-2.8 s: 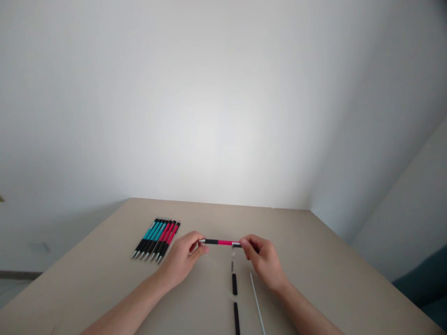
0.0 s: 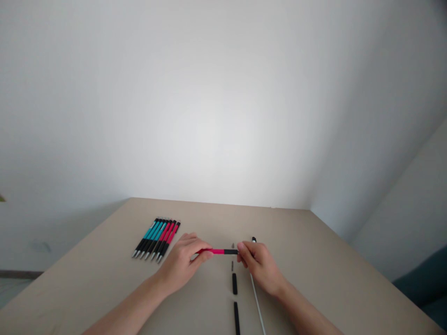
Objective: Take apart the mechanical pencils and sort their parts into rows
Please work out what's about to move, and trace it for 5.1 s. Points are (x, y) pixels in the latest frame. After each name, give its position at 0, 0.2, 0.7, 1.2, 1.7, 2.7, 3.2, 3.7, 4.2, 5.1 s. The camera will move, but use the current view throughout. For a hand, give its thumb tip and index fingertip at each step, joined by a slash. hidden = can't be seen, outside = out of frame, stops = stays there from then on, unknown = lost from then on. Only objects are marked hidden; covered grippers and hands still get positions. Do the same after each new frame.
white pencil barrel with black end: (254, 241) (254, 241) (254, 241) hidden hidden hidden (256, 252) stops
right hand: (237, 244)/(239, 263) (236, 245)/(239, 259) (238, 243)/(238, 261) (243, 239)/(239, 243) (245, 246)/(238, 246) (242, 247)/(234, 239) (258, 236)/(252, 231) (243, 237)/(242, 256) (255, 243)/(257, 251) (254, 243)/(256, 252)

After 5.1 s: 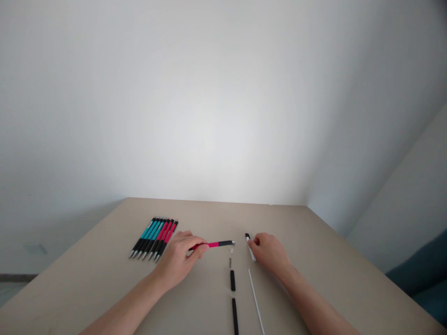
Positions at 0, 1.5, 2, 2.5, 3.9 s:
pink mechanical pencil: (211, 245) (211, 245) (213, 251) (212, 256) (209, 257)
black rubber grip: (225, 243) (225, 243) (227, 251) (223, 255) (220, 255)
left hand: (206, 245)/(207, 250) (207, 245)/(206, 251) (212, 253)/(212, 253) (214, 256)/(218, 261) (212, 258)/(215, 263)
right hand: (251, 239)/(254, 249) (252, 235)/(255, 247) (229, 242)/(236, 264) (225, 244)/(229, 267) (223, 252)/(223, 263)

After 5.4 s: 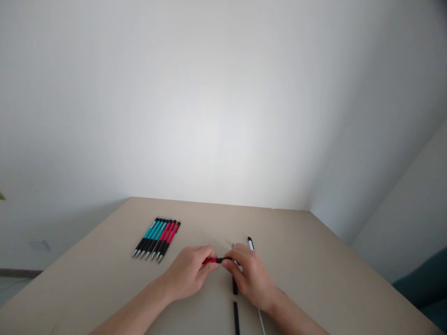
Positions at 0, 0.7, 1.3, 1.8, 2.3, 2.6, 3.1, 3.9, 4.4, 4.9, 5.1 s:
pink mechanical pencil: (211, 261) (207, 260) (207, 261) (203, 256) (203, 260) (204, 260) (197, 250) stops
black rubber grip: (225, 261) (224, 257) (226, 258) (239, 249) (224, 262) (221, 267) (224, 284) (228, 284) stops
left hand: (215, 263)/(212, 269) (216, 261)/(212, 268) (216, 262)/(212, 271) (214, 255)/(206, 265) (216, 259)/(215, 266) (216, 258)/(215, 267) (208, 248)/(201, 258) stops
right hand: (224, 259)/(223, 268) (224, 255)/(225, 262) (226, 255)/(226, 263) (237, 250)/(236, 250) (224, 268)/(223, 263) (224, 276)/(222, 267) (226, 295)/(223, 286) (230, 298)/(224, 291) stops

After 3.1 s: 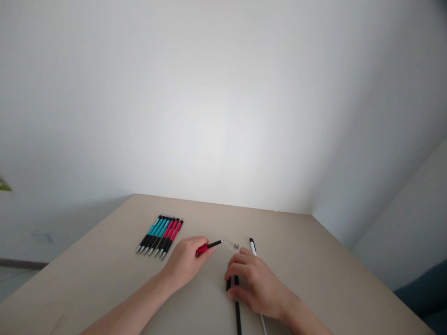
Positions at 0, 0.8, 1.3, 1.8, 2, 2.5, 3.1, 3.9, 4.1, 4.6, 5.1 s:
pink mechanical pencil: (202, 249) (201, 249) (201, 249) (201, 248) (201, 250) (203, 250) (214, 266) (218, 267) (218, 268) (218, 260) (221, 264)
left hand: (213, 248)/(205, 257) (212, 246)/(204, 256) (212, 246)/(205, 255) (212, 246)/(204, 256) (212, 246)/(205, 257) (213, 251)/(207, 260) (222, 269)/(221, 280) (224, 268)/(219, 279) (224, 269)/(219, 283) (223, 259)/(219, 264) (225, 266)/(219, 271)
right hand: (230, 295)/(227, 286) (234, 298)/(228, 291) (234, 298)/(228, 289) (235, 298)/(229, 291) (235, 298)/(229, 291) (238, 291)/(231, 279) (229, 264)/(234, 283) (231, 266)/(232, 280) (231, 268)/(234, 283) (229, 257)/(229, 280) (233, 258)/(240, 277)

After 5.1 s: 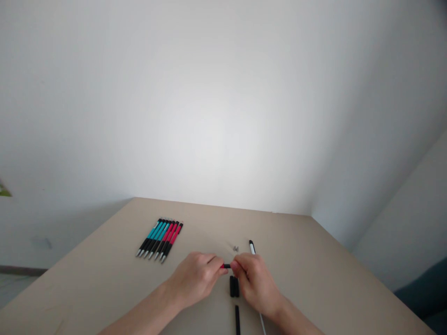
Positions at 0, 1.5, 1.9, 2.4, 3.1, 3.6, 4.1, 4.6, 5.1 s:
pink mechanical pencil: (221, 266) (232, 262) (246, 234) (231, 270) (226, 285) (225, 292) (225, 285) (227, 280) (228, 280)
black rubber grip: (232, 287) (216, 263) (216, 265) (220, 274) (229, 281) (230, 280) (233, 289) stops
black rubber grip: (237, 288) (237, 288) (237, 288) (244, 295) (240, 291) stops
left hand: (225, 268)/(219, 274) (214, 267)/(218, 270) (212, 270)/(223, 269) (216, 274)/(229, 266) (229, 294)/(237, 282) (235, 299)/(242, 268) (234, 301)/(242, 267) (232, 297)/(241, 262) (233, 300)/(242, 269)
right hand: (233, 261)/(240, 280) (241, 265)/(249, 283) (246, 272)/(250, 267) (254, 294)/(247, 289) (246, 288)/(244, 291) (248, 292)/(245, 292) (244, 287)/(241, 290) (243, 281)/(242, 285) (245, 282)/(244, 284)

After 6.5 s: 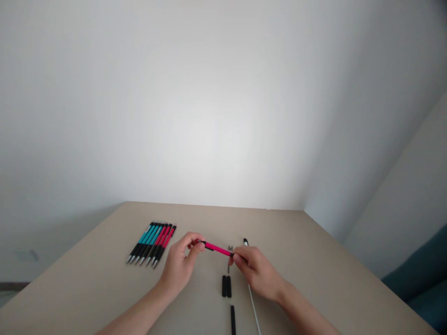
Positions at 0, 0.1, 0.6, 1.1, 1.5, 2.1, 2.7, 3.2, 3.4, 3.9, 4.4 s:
pink mechanical pencil: (219, 249) (218, 250) (220, 254) (220, 254) (218, 258) (216, 258) (216, 257) (219, 257) (219, 257) (221, 259) (219, 256)
left hand: (203, 242)/(205, 243) (204, 243)/(205, 244) (208, 250)/(206, 255) (208, 254)/(203, 261) (206, 248)/(198, 269) (207, 255)/(209, 253) (207, 254)/(208, 259) (210, 256)/(205, 258) (212, 257)/(204, 259) (214, 259)/(202, 265) (209, 254)/(210, 256)
right hand: (233, 255)/(233, 269) (233, 255)/(236, 272) (231, 253)/(241, 272) (235, 253)/(244, 269) (235, 255)/(239, 270) (231, 257)/(232, 274) (231, 256)/(229, 271) (234, 258)/(238, 274) (234, 259)/(240, 274) (240, 261)/(244, 273) (236, 258)/(240, 272)

